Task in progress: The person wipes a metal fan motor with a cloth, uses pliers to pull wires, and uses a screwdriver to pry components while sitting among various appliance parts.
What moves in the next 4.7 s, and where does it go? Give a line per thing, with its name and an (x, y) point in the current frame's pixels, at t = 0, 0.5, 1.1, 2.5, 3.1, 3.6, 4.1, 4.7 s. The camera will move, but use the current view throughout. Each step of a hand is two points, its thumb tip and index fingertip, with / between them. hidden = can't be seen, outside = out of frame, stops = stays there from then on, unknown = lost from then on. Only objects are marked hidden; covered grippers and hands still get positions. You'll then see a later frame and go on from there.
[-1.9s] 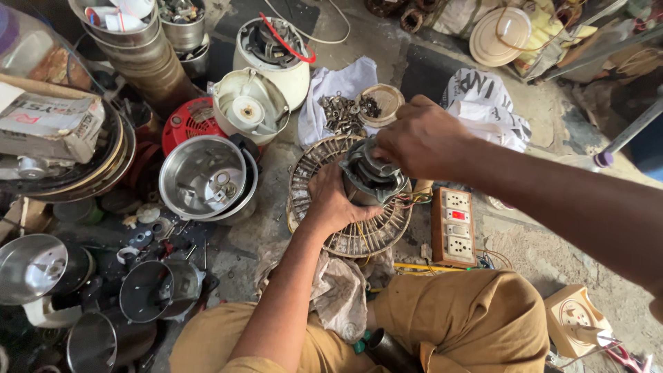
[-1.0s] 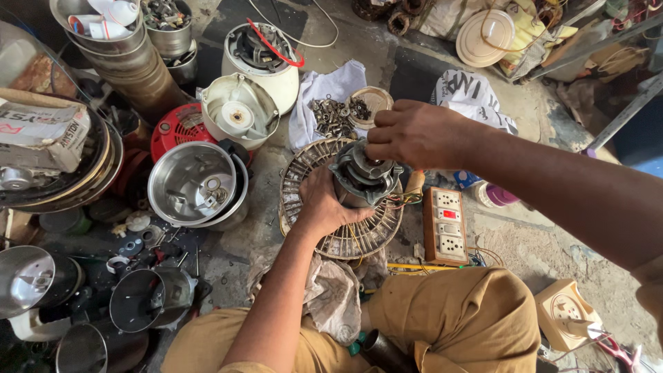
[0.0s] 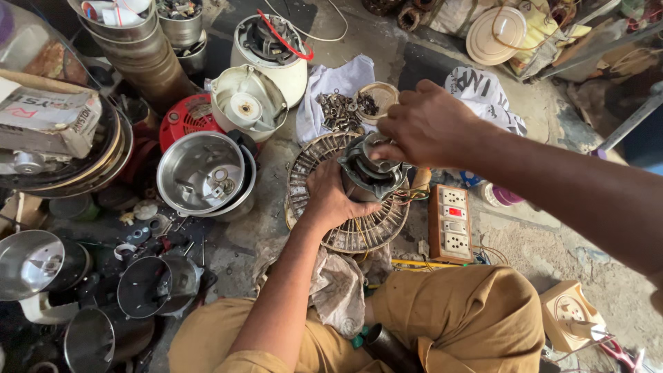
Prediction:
left hand: (379, 211)/(346, 148) (379, 210)/(347, 149) (378, 211)/(348, 150) (366, 197)/(345, 144) (372, 212)/(343, 146) (371, 210)/(340, 146) (364, 183)/(345, 137) (359, 179)/(343, 140)
right hand: (377, 159)/(402, 137) (378, 158)/(403, 142) (382, 157)/(398, 140) (398, 152)/(397, 137) (370, 180)/(358, 122) (370, 182)/(361, 117) (367, 194)/(391, 157) (360, 194)/(391, 158)

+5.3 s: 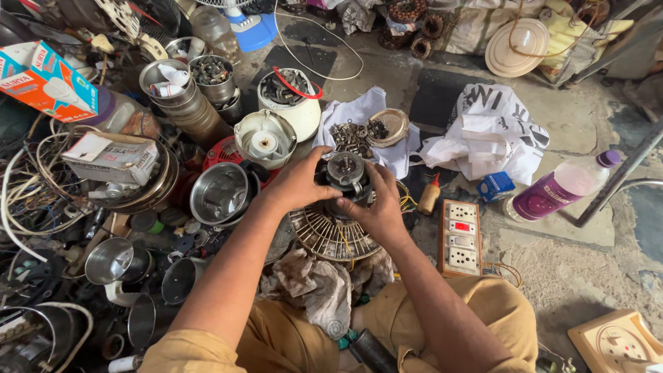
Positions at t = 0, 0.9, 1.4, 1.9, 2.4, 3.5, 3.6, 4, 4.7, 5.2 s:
thin black probe with yellow wire: hidden hidden hidden hidden hidden hidden hidden hidden (291, 217) (272, 216)
left hand: (332, 194)/(326, 150) (341, 194)/(357, 143) (339, 195)/(364, 143) (328, 202)/(349, 141) (340, 194)/(333, 141) (315, 190)/(330, 154) (315, 196)/(321, 160) (344, 188)/(313, 172) (304, 223)/(300, 225) (274, 227)/(267, 221)
right hand: (339, 203)/(371, 162) (338, 204)/(368, 175) (337, 206)/(361, 177) (334, 208)/(364, 178) (337, 206)/(374, 171) (313, 290)/(312, 261) (318, 295)/(316, 272) (330, 290)/(329, 267) (320, 252)/(309, 235) (297, 276)/(293, 258)

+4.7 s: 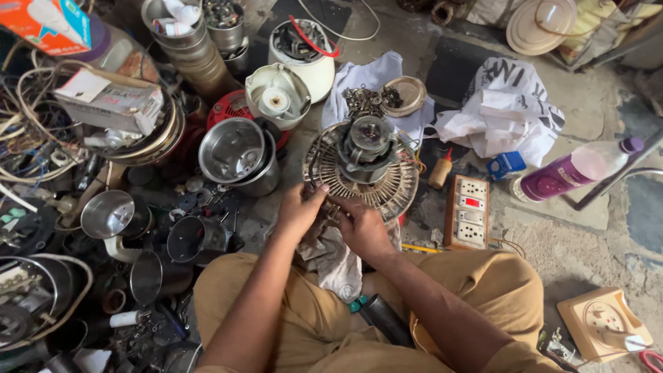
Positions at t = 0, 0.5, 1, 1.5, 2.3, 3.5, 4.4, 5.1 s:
thin black probe with yellow wire: (311, 178) (289, 176) (295, 149) (332, 103) (334, 83) (335, 81) (337, 82) (340, 90)
left hand: (325, 185)/(318, 187) (291, 187)/(283, 181) (297, 171)/(300, 171) (336, 127)/(328, 116) (329, 102)/(335, 100) (329, 101)/(335, 100) (330, 102)/(334, 102) (319, 127)/(331, 128)
right hand: (341, 215)/(332, 198) (317, 236)/(313, 219) (390, 163)/(414, 135) (378, 154)/(403, 136) (400, 205)/(419, 175) (401, 205)/(411, 184) (443, 188)/(451, 185) (448, 197)/(454, 184)

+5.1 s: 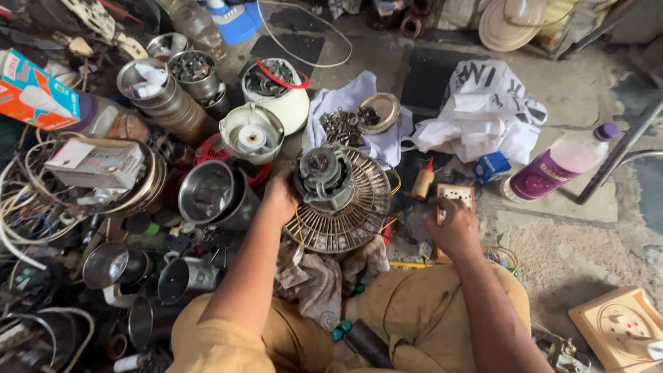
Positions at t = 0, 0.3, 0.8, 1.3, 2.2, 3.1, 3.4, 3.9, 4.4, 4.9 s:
thin black probe with yellow wire: (297, 130) (301, 132) (307, 134) (218, 191) (258, 214) (262, 213) (269, 214) (263, 218) (269, 217) (269, 216)
left hand: (291, 165)/(303, 164) (312, 152)/(322, 152) (308, 148)/(311, 146) (220, 207)/(236, 203) (269, 237)/(277, 228) (274, 236)/(276, 222) (267, 233)/(277, 227) stops
right hand: (427, 216)/(432, 201) (421, 217)/(426, 203) (407, 207)/(411, 196) (443, 205)/(443, 196) (392, 193)/(399, 183) (477, 204)/(480, 190) (464, 249)/(479, 233) (411, 212)/(424, 197) (390, 196)/(394, 188) (390, 204)/(398, 184)

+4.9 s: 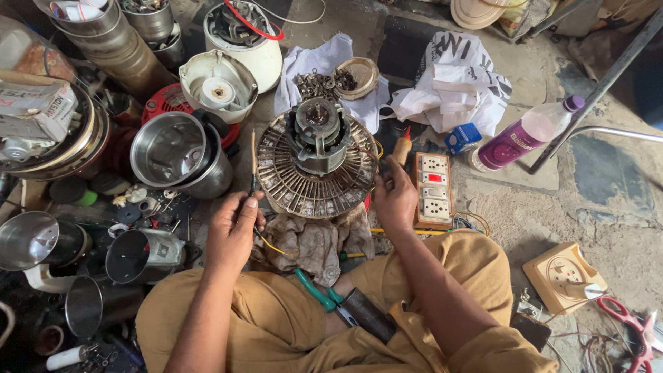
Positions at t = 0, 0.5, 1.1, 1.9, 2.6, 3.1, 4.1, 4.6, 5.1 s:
right hand: (379, 178)/(388, 157) (380, 177)/(375, 166) (371, 172)/(372, 165) (372, 195)/(372, 176) (386, 159)/(384, 162) (385, 159)/(384, 157) (421, 173)/(424, 163) (374, 179)/(367, 173) (372, 175)/(373, 155)

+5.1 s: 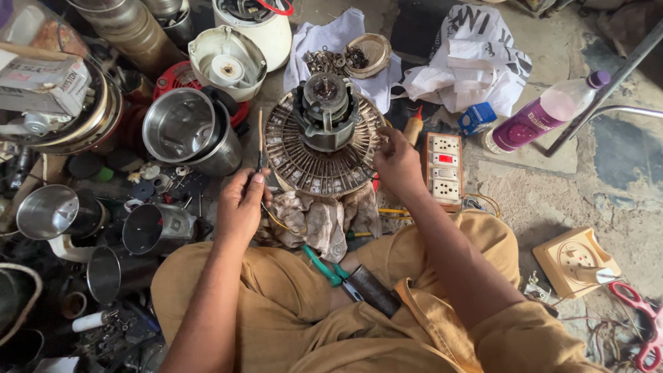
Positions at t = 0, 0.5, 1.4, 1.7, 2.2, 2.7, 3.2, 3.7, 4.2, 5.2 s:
thin black probe with yellow wire: (260, 157) (261, 158) (227, 151) (237, 148) (246, 155) (307, 172) (344, 181) (375, 168) (395, 190) (392, 185)
left hand: (261, 175)/(269, 174) (262, 176)/(270, 174) (241, 172)/(242, 165) (248, 171)/(250, 162) (253, 175)/(252, 168) (295, 191)/(296, 175) (334, 193)/(336, 180) (362, 186)/(365, 169) (387, 217)/(386, 193) (393, 201)/(386, 183)
right hand: (380, 153)/(381, 132) (389, 185)/(393, 183) (443, 196)/(456, 186) (413, 204)/(411, 197) (411, 194)/(416, 179) (464, 173)/(464, 168) (458, 170)/(459, 167) (459, 168)/(460, 166) (444, 173)/(444, 171) (439, 172)/(440, 170)

